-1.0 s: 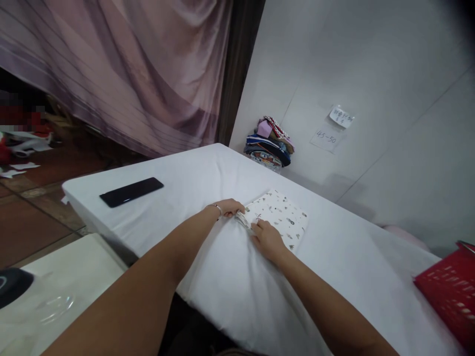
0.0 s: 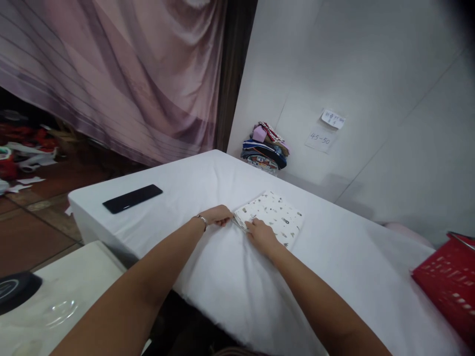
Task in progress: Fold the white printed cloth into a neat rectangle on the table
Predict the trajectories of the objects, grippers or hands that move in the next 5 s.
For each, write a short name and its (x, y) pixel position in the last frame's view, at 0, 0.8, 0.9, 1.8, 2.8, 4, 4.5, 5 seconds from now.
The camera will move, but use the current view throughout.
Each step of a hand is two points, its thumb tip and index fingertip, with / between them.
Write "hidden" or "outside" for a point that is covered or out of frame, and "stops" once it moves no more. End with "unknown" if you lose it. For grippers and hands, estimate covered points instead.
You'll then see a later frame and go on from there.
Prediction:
left hand: (235, 219)/(228, 221) (239, 216)/(231, 223) (239, 214)/(232, 218) (254, 229)/(252, 235) (252, 236)/(253, 240) (264, 226)/(262, 223) (256, 216)/(252, 204) (256, 216)/(252, 203)
right hand: (250, 234)/(246, 225) (278, 268)/(272, 249) (277, 266)/(272, 248) (276, 244)/(271, 246) (269, 251)/(264, 245) (272, 226)/(274, 217) (282, 212)/(286, 206) (294, 227)/(302, 225)

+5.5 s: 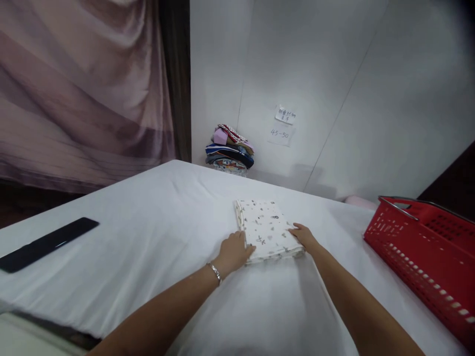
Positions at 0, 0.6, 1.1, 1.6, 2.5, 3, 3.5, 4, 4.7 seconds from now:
left hand: (253, 245)/(245, 237) (238, 221)/(239, 223) (241, 208)/(240, 214) unknown
right hand: (289, 225)/(294, 218) (257, 247)/(254, 237) (245, 242)/(247, 237) (247, 240)/(245, 239) (246, 246)/(241, 237) (246, 247)/(240, 238) (240, 257)/(239, 236) (249, 257)/(238, 244) (247, 260)/(236, 246)

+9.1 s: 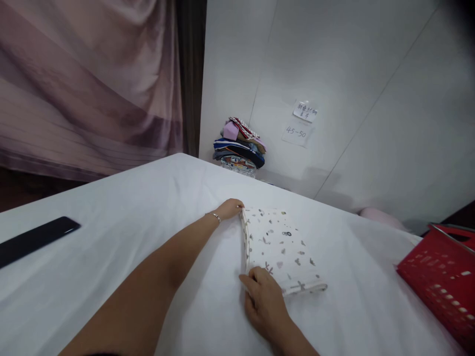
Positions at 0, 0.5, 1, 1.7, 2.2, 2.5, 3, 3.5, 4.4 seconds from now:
left hand: (241, 209)/(245, 210) (239, 209)/(242, 210) (255, 230)/(260, 223) (259, 244)/(261, 233) (263, 242)/(262, 229) (272, 269)/(271, 251) (267, 270)/(269, 256) stops
right hand: (251, 296)/(239, 281) (252, 296)/(240, 281) (251, 295)/(240, 283) (262, 294)/(255, 283) (312, 265)/(307, 259) (311, 262)/(311, 267) (311, 265)/(313, 266) (324, 289)/(319, 265) (325, 288)/(318, 269)

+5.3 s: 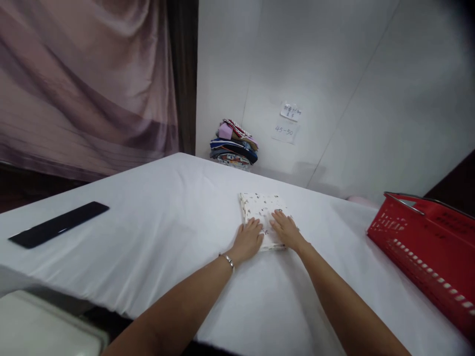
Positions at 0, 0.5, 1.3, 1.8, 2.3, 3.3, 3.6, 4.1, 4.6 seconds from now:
left hand: (262, 234)/(264, 227) (251, 222)/(252, 219) (247, 213)/(246, 217) (245, 212)/(246, 219) (245, 213)/(246, 219) stops
right hand: (272, 223)/(271, 215) (264, 226)/(265, 217) (254, 213)/(250, 209) (246, 205)/(248, 211) (246, 205)/(249, 213) (245, 199)/(246, 204) (246, 200)/(245, 203) (235, 202)/(238, 196) (234, 201)/(237, 195)

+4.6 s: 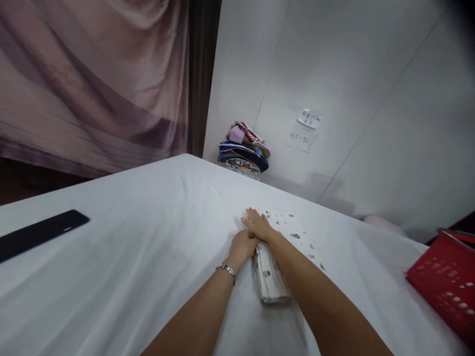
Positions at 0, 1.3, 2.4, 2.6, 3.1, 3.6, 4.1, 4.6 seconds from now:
white printed cloth: (286, 253) (290, 252) (298, 255) (306, 261) (309, 259) stops
right hand: (243, 219)/(246, 210) (263, 284)/(263, 258) (352, 261)/(355, 254) (354, 277)/(352, 264) (327, 318)/(315, 299) (323, 312)/(317, 294) (326, 309)/(316, 300) (324, 314)/(315, 310)

